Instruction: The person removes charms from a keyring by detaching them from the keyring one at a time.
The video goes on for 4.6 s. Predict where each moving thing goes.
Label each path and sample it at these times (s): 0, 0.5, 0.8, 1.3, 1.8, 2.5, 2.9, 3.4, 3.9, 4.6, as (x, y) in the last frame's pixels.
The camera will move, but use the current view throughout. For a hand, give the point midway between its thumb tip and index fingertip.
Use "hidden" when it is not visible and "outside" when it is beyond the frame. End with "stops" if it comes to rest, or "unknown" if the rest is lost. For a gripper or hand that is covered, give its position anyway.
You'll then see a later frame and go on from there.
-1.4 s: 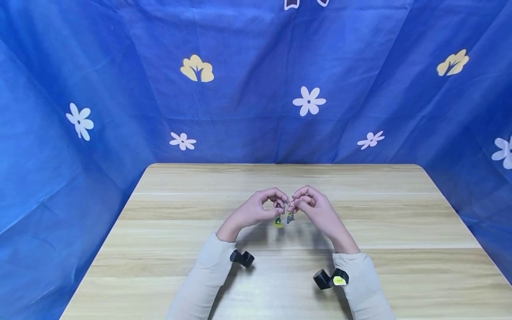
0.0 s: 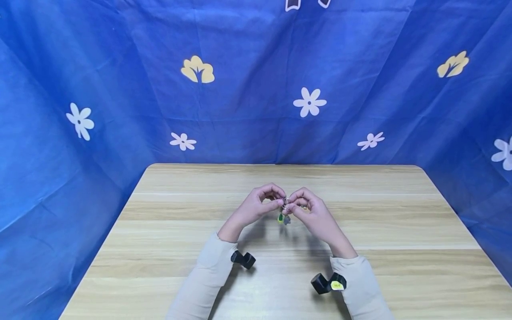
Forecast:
gray animal charm: (287, 219) (291, 218) (291, 217) (288, 217) (286, 217) (302, 213) (321, 209) (324, 212) (324, 209) (316, 203)
right hand: (275, 205) (280, 202) (281, 202) (278, 205) (278, 207) (296, 199) (314, 199) (318, 200) (314, 195) (310, 193)

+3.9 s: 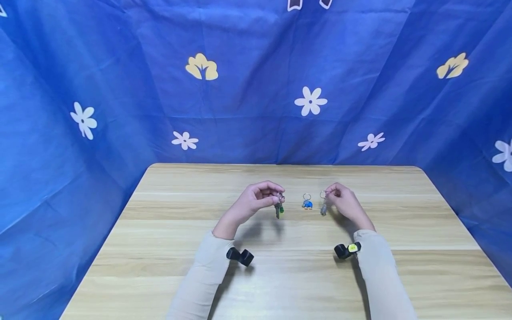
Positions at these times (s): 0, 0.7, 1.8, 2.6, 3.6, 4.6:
gray animal charm: (324, 208) (317, 202) (315, 201) hidden hidden hidden
right hand: (315, 194) (310, 192) (312, 181) (279, 191) (275, 202) (276, 201)

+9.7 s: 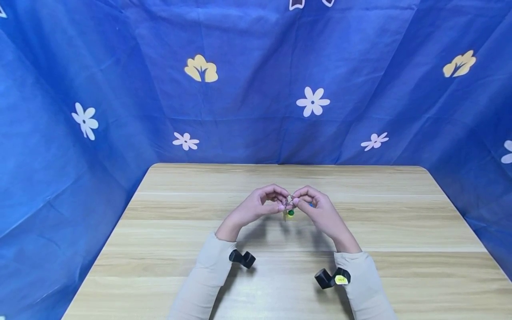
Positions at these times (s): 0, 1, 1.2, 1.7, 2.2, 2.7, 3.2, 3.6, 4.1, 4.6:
metal keyring with silver key: (285, 208) (287, 209) (288, 209) (284, 205) (280, 204) (277, 202) (279, 201) (276, 201) (277, 210) (275, 208)
left hand: (273, 203) (274, 208) (274, 208) (273, 204) (266, 201) (267, 198) (265, 199) (259, 200) (259, 213) (256, 214)
right hand: (280, 200) (280, 198) (280, 198) (281, 201) (279, 203) (279, 194) (279, 190) stops

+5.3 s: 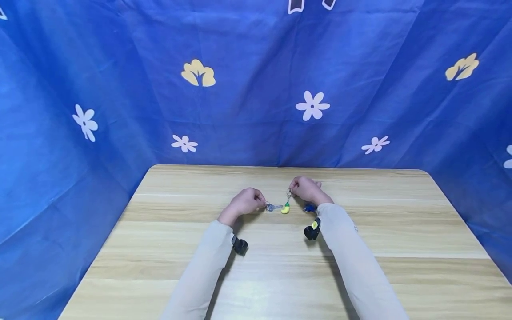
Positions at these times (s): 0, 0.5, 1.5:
metal keyring with silver key: (272, 207) (262, 202) (271, 201)

